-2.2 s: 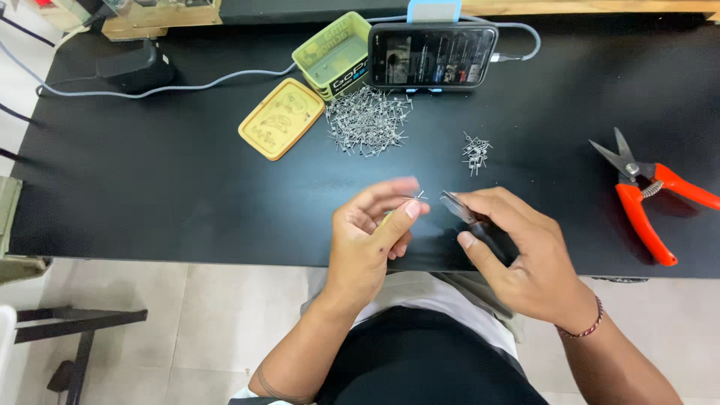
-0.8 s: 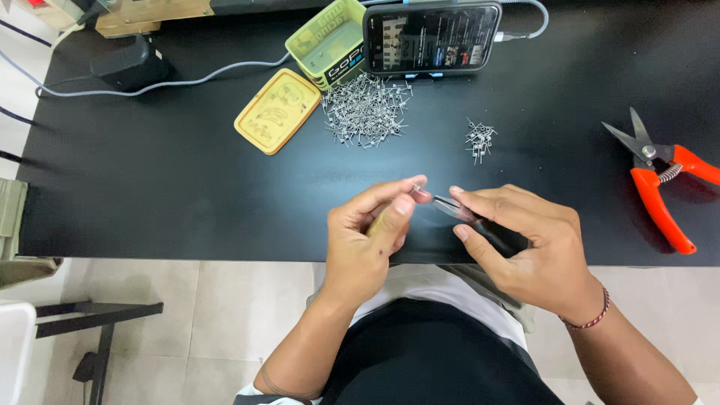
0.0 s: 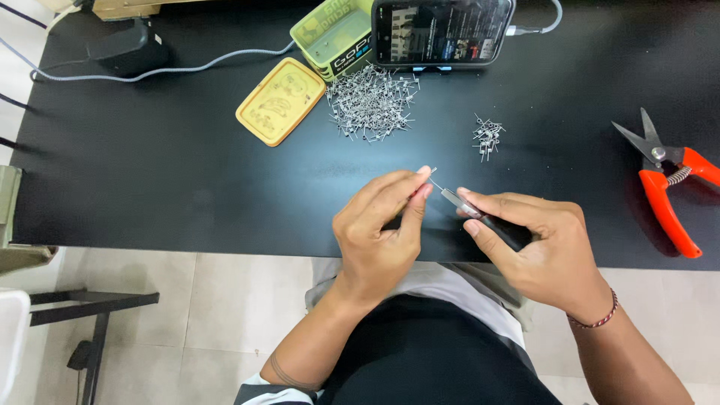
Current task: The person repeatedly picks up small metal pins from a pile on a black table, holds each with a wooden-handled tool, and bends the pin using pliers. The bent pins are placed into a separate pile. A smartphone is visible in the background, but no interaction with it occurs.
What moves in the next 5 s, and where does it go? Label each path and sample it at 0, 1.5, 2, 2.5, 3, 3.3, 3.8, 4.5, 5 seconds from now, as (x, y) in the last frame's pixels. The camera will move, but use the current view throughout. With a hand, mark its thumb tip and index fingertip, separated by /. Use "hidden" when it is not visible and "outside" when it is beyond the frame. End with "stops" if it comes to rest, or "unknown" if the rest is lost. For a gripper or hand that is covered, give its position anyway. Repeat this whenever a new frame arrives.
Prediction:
black-handled pliers: (485, 218) (494, 221) (498, 235) (496, 229) (507, 229) (525, 261) (531, 254) (537, 174) (540, 194)
wooden-handled tool: (402, 205) hidden (414, 251) (413, 243) (412, 223) (407, 247) (400, 236) (357, 194) (411, 240)
small metal pin: (434, 181) (448, 189) (450, 213) (448, 205) (450, 206) (446, 244) hidden hidden hidden
small metal pin: hidden hidden hidden hidden hidden hidden hidden (500, 176) (483, 189)
left hand: (425, 186)/(426, 174) (437, 200)/(439, 191) (435, 220)/(448, 216) (433, 208)/(445, 206) (440, 211)/(448, 201) (437, 246)/(442, 238) (435, 228)/(440, 228) (381, 184)/(365, 142) (446, 224)/(459, 197)
right hand: (467, 223)/(461, 195) (479, 228)/(465, 202) (479, 239)/(466, 217) (480, 231)/(466, 208) (487, 239)/(478, 206) (494, 259)/(495, 227) (498, 250)/(502, 220) (522, 179)/(517, 168) (491, 193)/(492, 192)

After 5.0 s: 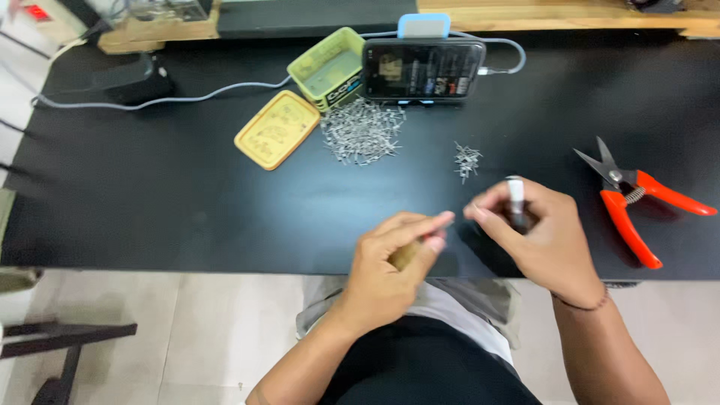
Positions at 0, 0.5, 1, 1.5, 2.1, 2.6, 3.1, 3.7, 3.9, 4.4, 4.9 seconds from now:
black-handled pliers: (518, 211) (512, 234) (470, 233) (469, 236) (481, 239) (469, 234) (465, 237) (466, 233) (468, 233) (473, 236) (477, 235)
wooden-handled tool: (405, 254) (410, 247) (384, 232) (382, 235) (380, 239) (379, 237) (382, 238) (386, 229) (388, 225) (391, 244) (391, 232)
small metal pin: (468, 209) (454, 221) (413, 209) (419, 211) (411, 219) (408, 207) (417, 208) (418, 200) (418, 200) (420, 208) (425, 208)
left hand: (437, 239)/(448, 214) (448, 236)/(452, 218) (406, 216)/(408, 211) (412, 213)/(421, 225) (405, 224)/(401, 207) (411, 224)/(411, 204) (415, 222)/(419, 206) (412, 211)/(413, 194) (411, 207)/(409, 193) (407, 213)/(417, 205) (419, 215)/(417, 198)
right hand: (476, 212)/(476, 210) (462, 239)/(468, 227) (449, 239)/(445, 206) (450, 242)/(444, 211) (460, 244)/(456, 210) (447, 237)/(444, 206) (447, 248)/(431, 221) (449, 239)/(445, 212) (451, 241)/(445, 212) (454, 241)/(450, 216) (459, 239)/(456, 214)

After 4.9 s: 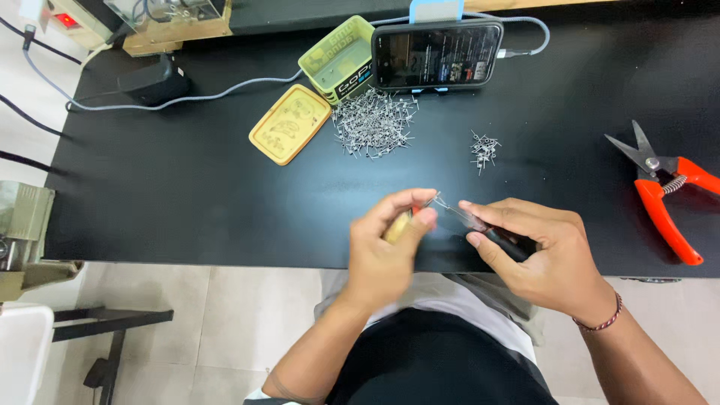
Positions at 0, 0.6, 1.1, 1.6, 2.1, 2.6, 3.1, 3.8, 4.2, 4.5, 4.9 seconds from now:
black-handled pliers: (489, 230) (487, 228) (490, 230) (490, 230) (509, 228) (504, 186) (498, 193) (518, 233) (486, 236) (483, 235) (490, 236)
wooden-handled tool: (398, 227) (401, 226) (402, 229) (398, 232) (393, 217) (364, 203) (369, 214) (416, 239) (392, 234) stops
small metal pin: hidden hidden hidden hidden hidden hidden hidden (463, 211) (429, 205) (436, 208) (432, 203)
left hand: (427, 210)/(426, 191) (431, 214)/(430, 195) (438, 219)/(430, 201) (430, 213)/(436, 197) (418, 200)/(425, 195) (386, 192)/(372, 158) (397, 207)/(393, 180) (457, 225)/(459, 206) (422, 215)/(428, 208) (427, 217)/(433, 209) (423, 211)/(430, 206)
right hand: (471, 234)/(467, 208) (470, 233)/(465, 207) (467, 233)/(460, 208) (469, 238)/(460, 211) (487, 234)/(483, 203) (496, 186)/(493, 180) (481, 192)/(492, 194) (471, 229)/(481, 213) (467, 238)/(461, 206) (461, 239)/(459, 208) (467, 243)/(464, 211)

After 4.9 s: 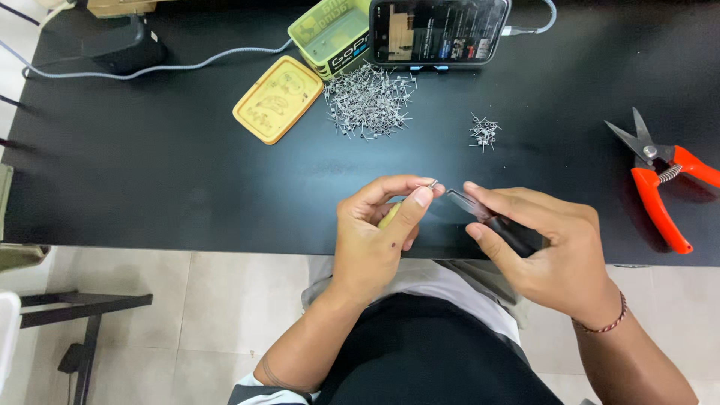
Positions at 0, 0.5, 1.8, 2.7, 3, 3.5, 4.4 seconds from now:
wooden-handled tool: (391, 215) (393, 218) (393, 219) (405, 203) (401, 228) (405, 235) (401, 224)
left hand: (424, 193)/(432, 188) (426, 195)/(438, 192) (431, 210)/(431, 188) (423, 187)/(427, 173) (430, 203)/(435, 187) (424, 205)/(436, 196) (438, 208)/(440, 191)

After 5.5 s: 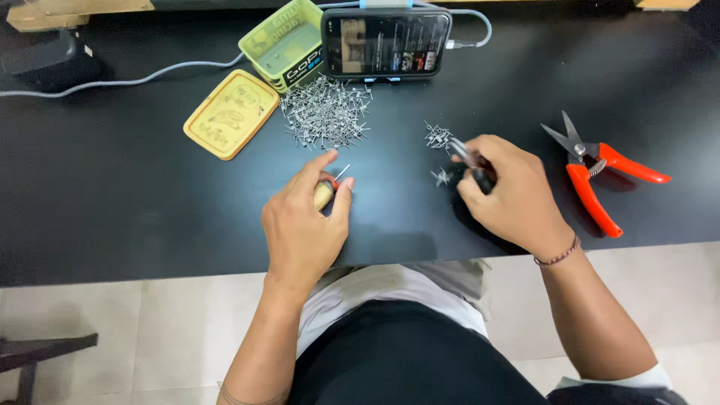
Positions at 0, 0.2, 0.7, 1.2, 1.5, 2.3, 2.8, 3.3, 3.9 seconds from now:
black-handled pliers: (476, 168) (477, 184) (460, 181) (509, 183) (507, 201) (455, 218) (450, 223) stops
wooden-handled tool: (324, 195) (324, 194) (325, 196) (392, 239) (402, 253) (361, 225) (363, 226) (361, 226) (351, 226)
small metal pin: hidden (444, 186) (448, 188) (452, 191) (452, 215) (393, 198) (399, 198) (401, 200) (388, 192)
left hand: (348, 180)/(335, 154) (348, 181)/(342, 162) (349, 182)/(344, 167) (418, 227)/(426, 196) (440, 234)/(444, 214) (391, 205)/(386, 190) (393, 209)/(396, 200) (392, 205)/(390, 212) (380, 204)/(388, 188)
right hand: (468, 174)/(461, 165) (465, 185)/(468, 186) (444, 183)/(447, 178) (458, 188)/(462, 188) (448, 220)/(465, 209) (438, 227)/(427, 195) (429, 226)/(424, 197) (432, 233)/(425, 204) (429, 228)/(423, 196)

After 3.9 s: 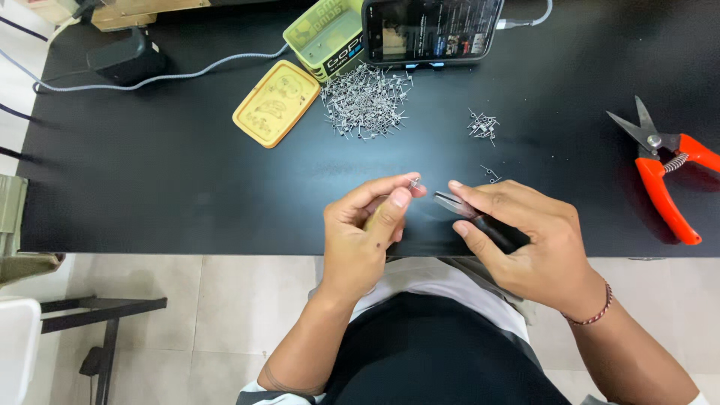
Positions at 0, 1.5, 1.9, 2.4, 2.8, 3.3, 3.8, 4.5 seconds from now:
black-handled pliers: (479, 218) (483, 213) (488, 216) (489, 221) (485, 222) (489, 220) (500, 224) (485, 212)
wooden-handled tool: (376, 216) (400, 200) (395, 216) (396, 224) (394, 222) (395, 223) (393, 217) (393, 217)
small metal pin: (415, 183) (432, 177) (435, 187) (437, 197) (435, 194) (439, 194) (428, 193) (429, 191)
left hand: (405, 195)/(416, 179) (420, 185)/(422, 167) (433, 204)/(427, 178) (433, 211)/(435, 193) (427, 207)/(427, 190) (433, 205)/(434, 189) (422, 199)/(417, 183) (422, 200)/(426, 193)
right hand: (457, 222)/(452, 189) (464, 221)/(459, 188) (466, 222)/(462, 195) (468, 227)/(461, 201) (466, 226)/(460, 198) (468, 227)/(459, 199) (477, 226)/(474, 196) (463, 206)/(466, 194)

